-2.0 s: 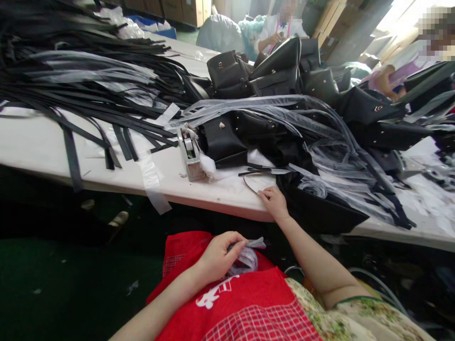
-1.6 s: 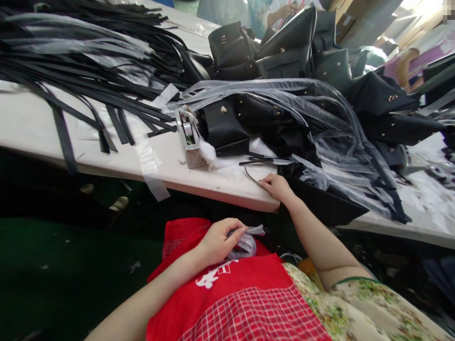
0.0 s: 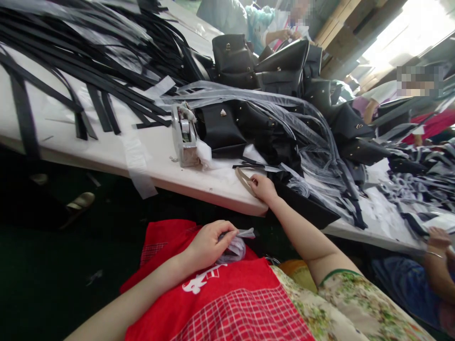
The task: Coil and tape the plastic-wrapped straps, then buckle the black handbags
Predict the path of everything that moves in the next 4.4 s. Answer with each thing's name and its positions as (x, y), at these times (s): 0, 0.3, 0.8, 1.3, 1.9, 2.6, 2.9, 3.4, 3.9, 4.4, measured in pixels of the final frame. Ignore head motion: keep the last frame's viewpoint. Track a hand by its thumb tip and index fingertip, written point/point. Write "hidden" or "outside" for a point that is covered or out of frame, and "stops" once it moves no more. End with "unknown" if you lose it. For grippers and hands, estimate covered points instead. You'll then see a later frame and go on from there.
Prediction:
white and tan paper strip: hidden (256, 158) (223, 224) (230, 231) (237, 231) (251, 202) (244, 244) (261, 253) (262, 272) (255, 278)
white and tan paper strip: hidden hidden hidden hidden (225, 225) (256, 174) stops
left hand: (237, 232)/(237, 239) (236, 233)/(237, 238) (238, 229)/(237, 235) (241, 236)/(240, 238) (237, 228)/(237, 237) (235, 227)/(240, 231) stops
right hand: (248, 182)/(249, 183) (262, 168)/(259, 167) (240, 234)/(233, 233) (243, 233)/(240, 233) (245, 231)/(246, 236) (263, 206)/(259, 212) (260, 247)/(252, 244) (274, 248)/(263, 244) (252, 267)/(243, 255) (256, 278)/(242, 273)

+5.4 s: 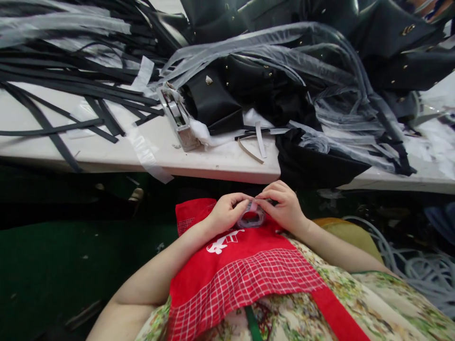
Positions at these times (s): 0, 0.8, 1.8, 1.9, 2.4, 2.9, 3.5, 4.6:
plastic-wrapped black strap: (251, 215) (270, 214) (261, 217) (262, 217) (260, 211) (259, 217) (227, 197) (206, 206)
white and tan paper strip: (253, 206) (263, 206) (259, 205) (260, 205) (261, 205) (258, 211) (228, 183) (205, 198)
left hand: (252, 203)/(257, 203) (266, 213)/(266, 215) (262, 200)/(255, 210) (264, 199)/(256, 212) (262, 208)/(258, 204) (264, 217)/(264, 212) (234, 183)/(239, 180) (207, 197)/(211, 190)
right hand: (256, 201)/(256, 201) (258, 192)/(258, 202) (263, 204)/(260, 207) (264, 207)/(261, 208) (264, 203)/(262, 206) (258, 205)/(259, 207) (244, 194)/(227, 186) (178, 138)/(188, 144)

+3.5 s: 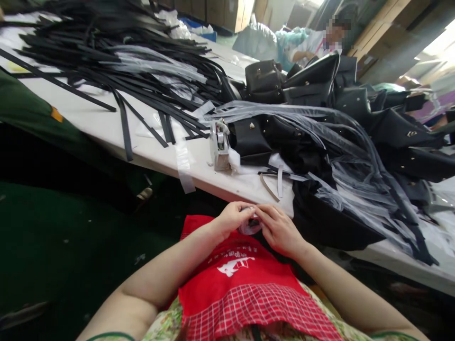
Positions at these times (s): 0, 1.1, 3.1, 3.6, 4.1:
plastic-wrapped black strap: (250, 223) (228, 225) (280, 205) (335, 204) (337, 203)
white and tan paper strip: (252, 211) (227, 218) (279, 201) hidden hidden
left hand: (259, 213)/(261, 212) (231, 217)/(233, 213) unknown
right hand: (264, 226)/(251, 213) (220, 162)/(226, 169) (271, 218)/(268, 211) (341, 214)/(339, 221) (349, 217)/(345, 214)

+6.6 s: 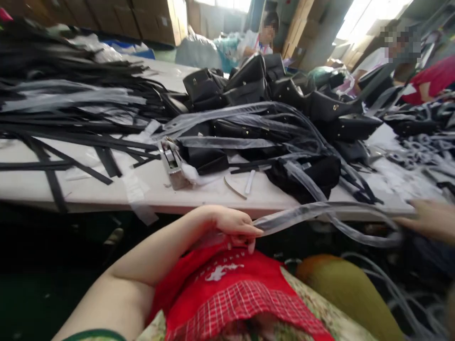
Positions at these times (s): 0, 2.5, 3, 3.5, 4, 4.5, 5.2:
plastic-wrapped black strap: (313, 211) (269, 213) (254, 207) (239, 195) (238, 204) (233, 219) (219, 258)
right hand: (365, 205)/(370, 188) (274, 218)/(270, 206) (266, 215)/(261, 224) (251, 218)/(248, 209) (256, 212)/(256, 215) (238, 217)/(230, 223) (234, 193)/(229, 189)

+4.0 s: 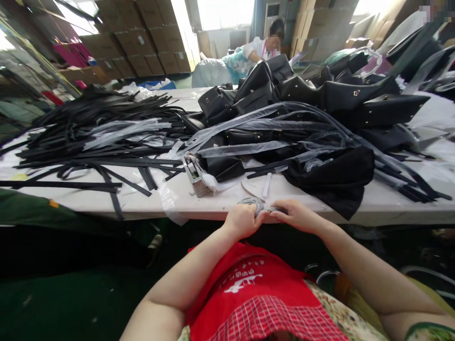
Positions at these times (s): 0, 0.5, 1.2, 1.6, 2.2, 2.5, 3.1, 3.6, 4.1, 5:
plastic-wrapped black strap: (253, 206) (249, 221) (239, 258) (243, 254) (241, 249) (241, 247) (242, 246) (242, 250) (240, 250) (247, 250)
white and tan paper strip: hidden hidden hidden hidden hidden hidden hidden (240, 196) (240, 188) (248, 253)
stack of tan paper strips: (250, 192) (250, 192) (244, 189) (243, 194) (239, 197) stops
left hand: (267, 212)/(258, 219) (236, 203)/(251, 217) (240, 242)/(244, 248) (243, 237)/(247, 243) (240, 232)/(245, 239) (240, 231)/(244, 238) (241, 230)/(245, 237) (242, 233)/(246, 240) (236, 231)/(246, 236) (242, 233)/(250, 235)
right hand: (271, 213)/(272, 216) (254, 219)/(247, 225) (250, 196)/(245, 193) (249, 196)/(246, 192) (244, 200)/(243, 199) (244, 203)/(244, 201) (245, 199)/(246, 201) (244, 197)/(246, 198) (246, 192)/(248, 195) (252, 261)/(257, 262)

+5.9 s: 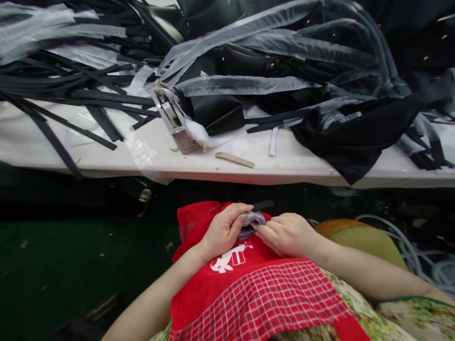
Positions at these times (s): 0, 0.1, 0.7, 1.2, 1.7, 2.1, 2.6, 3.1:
plastic-wrapped black strap: (251, 222) (253, 225) (255, 228) (255, 224) (254, 223) (227, 223) (207, 212) (206, 205)
white and tan paper strip: hidden hidden (252, 210) (253, 206) (254, 205) (233, 213) (205, 210) (204, 204)
left hand: (244, 216)/(253, 210) (246, 220)/(256, 213) (258, 223)/(261, 221) (255, 214)/(255, 218) (253, 214)/(248, 206) (230, 215)/(236, 204) (206, 214)/(209, 201) (206, 209)/(206, 199)
right hand: (260, 230)/(268, 237) (260, 229)/(267, 236) (255, 199)/(257, 203) (255, 202)/(256, 212) (251, 209)/(254, 211) (245, 224)/(228, 212) (165, 125)/(173, 132) (178, 143)/(188, 150)

